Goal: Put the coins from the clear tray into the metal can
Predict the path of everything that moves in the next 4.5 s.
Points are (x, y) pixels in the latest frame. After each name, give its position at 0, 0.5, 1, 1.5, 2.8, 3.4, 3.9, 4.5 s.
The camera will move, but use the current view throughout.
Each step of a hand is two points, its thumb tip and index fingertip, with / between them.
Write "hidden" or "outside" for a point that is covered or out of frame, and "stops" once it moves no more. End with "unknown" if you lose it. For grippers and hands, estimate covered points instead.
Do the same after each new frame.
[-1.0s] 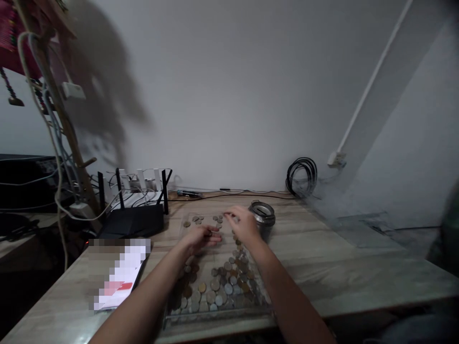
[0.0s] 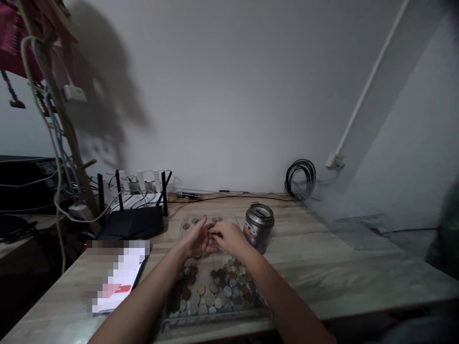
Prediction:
handful of coins: hidden hidden hidden hidden hidden (223, 295) (208, 237) (199, 231)
left hand: (209, 217)/(223, 225) (208, 218)/(219, 227) (201, 218)/(209, 223) (206, 222)/(211, 225) (216, 233)/(218, 237) (215, 234)/(219, 238) (212, 225)/(212, 234) (203, 224)/(206, 224)
right hand: (211, 238)/(206, 238) (264, 205)/(262, 205) (217, 229)/(213, 224) (233, 311)/(221, 271) (236, 311)/(217, 271) (228, 313)/(223, 307) (210, 233)/(212, 231) (215, 311)/(208, 300)

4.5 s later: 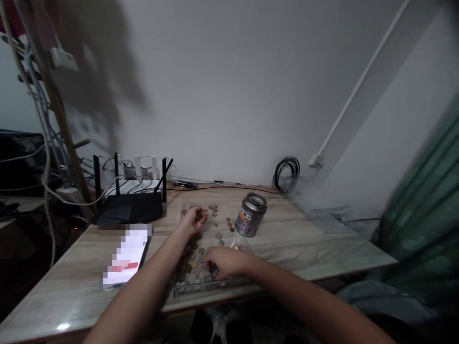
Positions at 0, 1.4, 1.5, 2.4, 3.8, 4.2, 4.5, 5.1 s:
handful of coins: (199, 216) (204, 223) (207, 222) (210, 220) (206, 223) (208, 223) stops
left hand: (202, 209)/(206, 209) (211, 218)/(216, 217) (211, 217)/(216, 217) (217, 216)/(214, 218) (215, 217)/(217, 213) (216, 215)/(218, 217) (213, 224)/(217, 219) (220, 218)/(221, 211)
right hand: (216, 280)/(209, 272) (214, 219)/(214, 218) (220, 209)/(219, 209) (238, 199)/(234, 197) (245, 196)/(240, 194) (225, 209)/(222, 209) (256, 196)/(255, 196) (226, 209)/(222, 208)

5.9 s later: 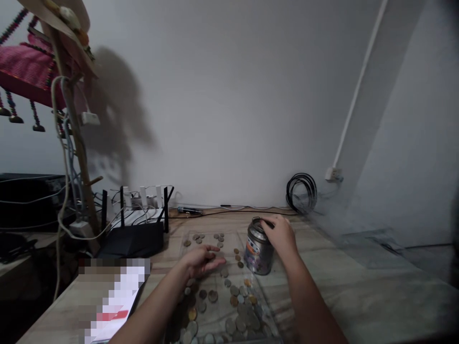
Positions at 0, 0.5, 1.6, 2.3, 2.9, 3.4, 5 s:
left hand: (216, 257)/(219, 248) (216, 243)/(223, 251) (212, 233)/(226, 243) (195, 231)/(202, 232) (188, 230)/(193, 230) (194, 233)/(200, 233) (212, 245)/(216, 247)
right hand: (264, 219)/(262, 218) (214, 257)/(213, 256) (217, 252)/(215, 254) (262, 222)/(263, 225) (190, 302)/(193, 285) outside/(182, 311) (263, 328)/(257, 329)

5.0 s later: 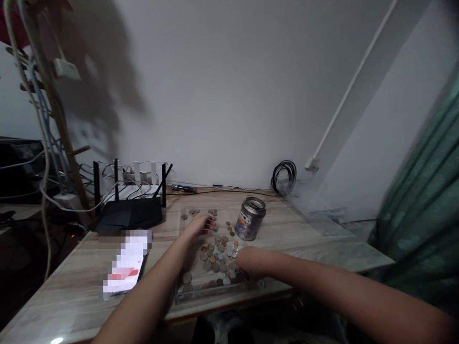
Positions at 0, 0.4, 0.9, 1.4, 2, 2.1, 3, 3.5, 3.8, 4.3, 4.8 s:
handful of coins: hidden (212, 233) (204, 223) (203, 224) (206, 226) (207, 226) (202, 226) (207, 229) (206, 228) (207, 225) (208, 224)
left hand: (211, 217)/(215, 219) (219, 222)/(221, 234) (207, 215)/(211, 218) (207, 215)/(211, 218) (209, 217)/(214, 219) (209, 217)/(215, 220) (208, 217)/(209, 222) (212, 220)/(214, 227) (214, 214)/(214, 225) stops
right hand: (252, 275)/(247, 276) (217, 239)/(217, 238) (239, 286)/(222, 266) (254, 277)/(248, 281) (243, 266)/(243, 267) (224, 244)/(223, 246) (253, 274)/(247, 272) (244, 271)/(240, 269) (209, 222)/(207, 226) (212, 219)/(212, 225) (234, 202)/(229, 200)

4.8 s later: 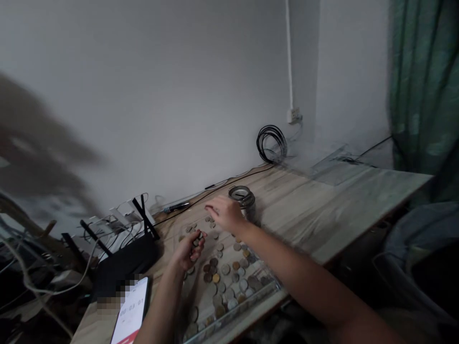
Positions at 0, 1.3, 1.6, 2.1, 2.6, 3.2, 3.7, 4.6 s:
left hand: (202, 229)/(204, 235) (201, 225)/(199, 240) (201, 226)/(201, 240) (208, 233)/(213, 239) (204, 227)/(204, 243) (202, 240)/(205, 234) (204, 233)/(208, 229) (199, 241)/(201, 234)
right hand: (208, 208)/(205, 208) (198, 233)/(199, 235) (209, 210)/(207, 210) (239, 191)/(237, 192) (204, 239)/(200, 234) (233, 187)/(230, 186) (228, 189)/(223, 183) (238, 189)/(235, 190)

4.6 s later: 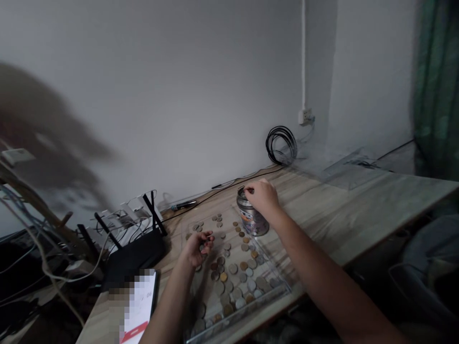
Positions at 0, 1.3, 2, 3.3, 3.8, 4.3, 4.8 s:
left hand: (207, 239)/(209, 232) (210, 229)/(215, 232) (216, 232)/(217, 237) (216, 241)/(219, 232) (216, 233)/(217, 225) (213, 232)/(217, 229) (213, 238)/(216, 229)
right hand: (248, 189)/(245, 190) (212, 230)/(213, 234) (248, 191)/(248, 193) (247, 187)/(243, 188) (222, 209)/(218, 209) (217, 219)/(214, 221) (245, 192)/(243, 193)

